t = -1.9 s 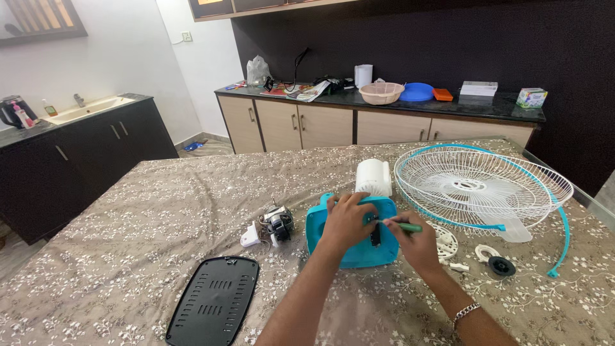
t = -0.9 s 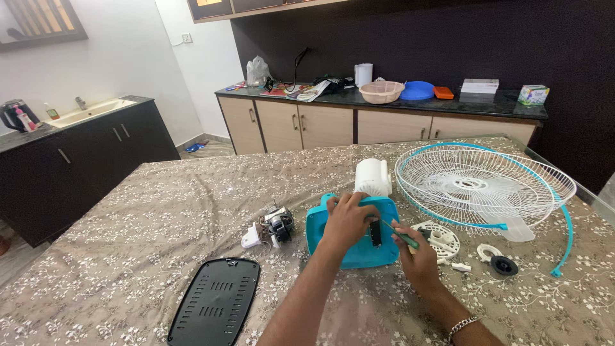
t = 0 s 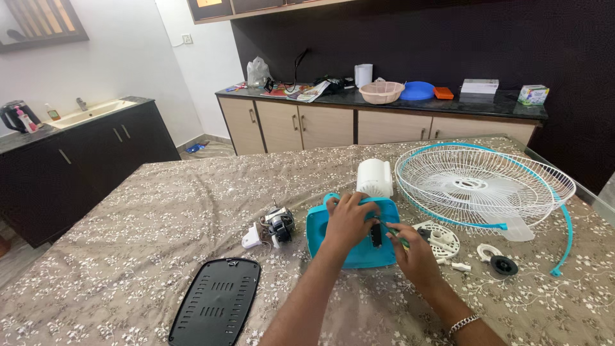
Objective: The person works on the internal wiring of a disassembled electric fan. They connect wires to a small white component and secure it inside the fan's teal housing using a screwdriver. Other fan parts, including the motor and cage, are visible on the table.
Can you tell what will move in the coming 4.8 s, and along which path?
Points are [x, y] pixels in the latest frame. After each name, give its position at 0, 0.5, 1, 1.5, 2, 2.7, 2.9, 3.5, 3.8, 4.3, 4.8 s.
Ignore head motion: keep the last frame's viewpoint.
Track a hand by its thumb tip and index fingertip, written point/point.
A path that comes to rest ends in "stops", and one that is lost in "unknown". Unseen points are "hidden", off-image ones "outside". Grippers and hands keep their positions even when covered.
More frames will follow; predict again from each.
green-handled screwdriver: [395, 235] [386, 225] [389, 233] [386, 226] [384, 226] [386, 225] [386, 223] [392, 230] [390, 232] [397, 230] [395, 265]
left hand: [375, 223]/[376, 216] [376, 226]/[375, 217] [374, 231]/[376, 217] [374, 228]/[376, 217] [375, 227]/[379, 216] [376, 227]/[377, 216] [375, 228]/[377, 216] [375, 228]/[378, 216] [374, 227]/[377, 216] [375, 228]/[377, 214] [326, 218]/[319, 206]
right hand: [391, 238]/[399, 232] [387, 240]/[381, 228] [392, 244]/[381, 235] [388, 242]/[382, 236] [384, 242]/[378, 229] [392, 242]/[380, 229] [389, 239]/[382, 227] [390, 238]/[378, 227] [391, 239]/[376, 232] [387, 236]/[395, 224] [388, 268]/[384, 255]

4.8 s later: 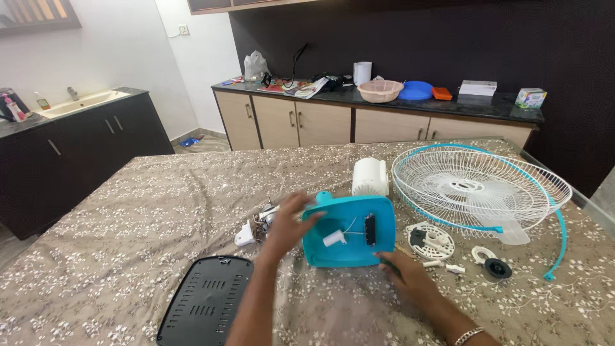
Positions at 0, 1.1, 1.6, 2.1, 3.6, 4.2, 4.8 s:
green-handled screwdriver: [388, 264] [387, 271] [386, 271] [388, 270] [399, 254] [398, 251] [389, 245]
left hand: [321, 215]/[314, 203] [251, 280]/[247, 277] [249, 276]/[245, 273] [288, 265]/[288, 261] [359, 250]/[355, 232] [371, 253]/[362, 233] [368, 247]/[363, 228]
right hand: [381, 267]/[378, 254] [377, 274]/[376, 263] [377, 273]/[374, 263] [376, 272]/[380, 269] [385, 259]/[383, 254] [386, 255]/[385, 252] [377, 244]/[376, 241]

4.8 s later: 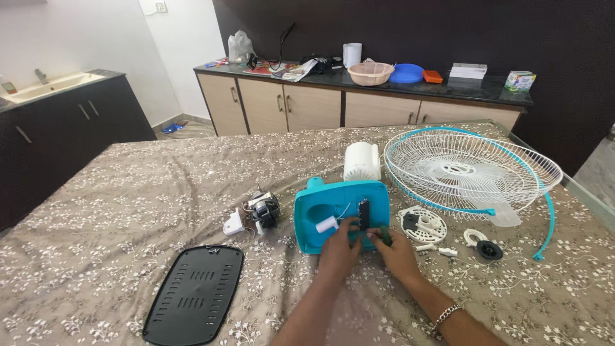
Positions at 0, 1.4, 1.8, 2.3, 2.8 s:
left hand: [361, 239]/[355, 220] [366, 240]/[365, 233] [366, 240]/[365, 235] [365, 240]/[356, 232] [360, 238]/[359, 235]
right hand: [370, 236]/[369, 232] [370, 238]/[376, 243] [376, 237]/[376, 233] [371, 241]/[373, 235] [372, 248]/[371, 235]

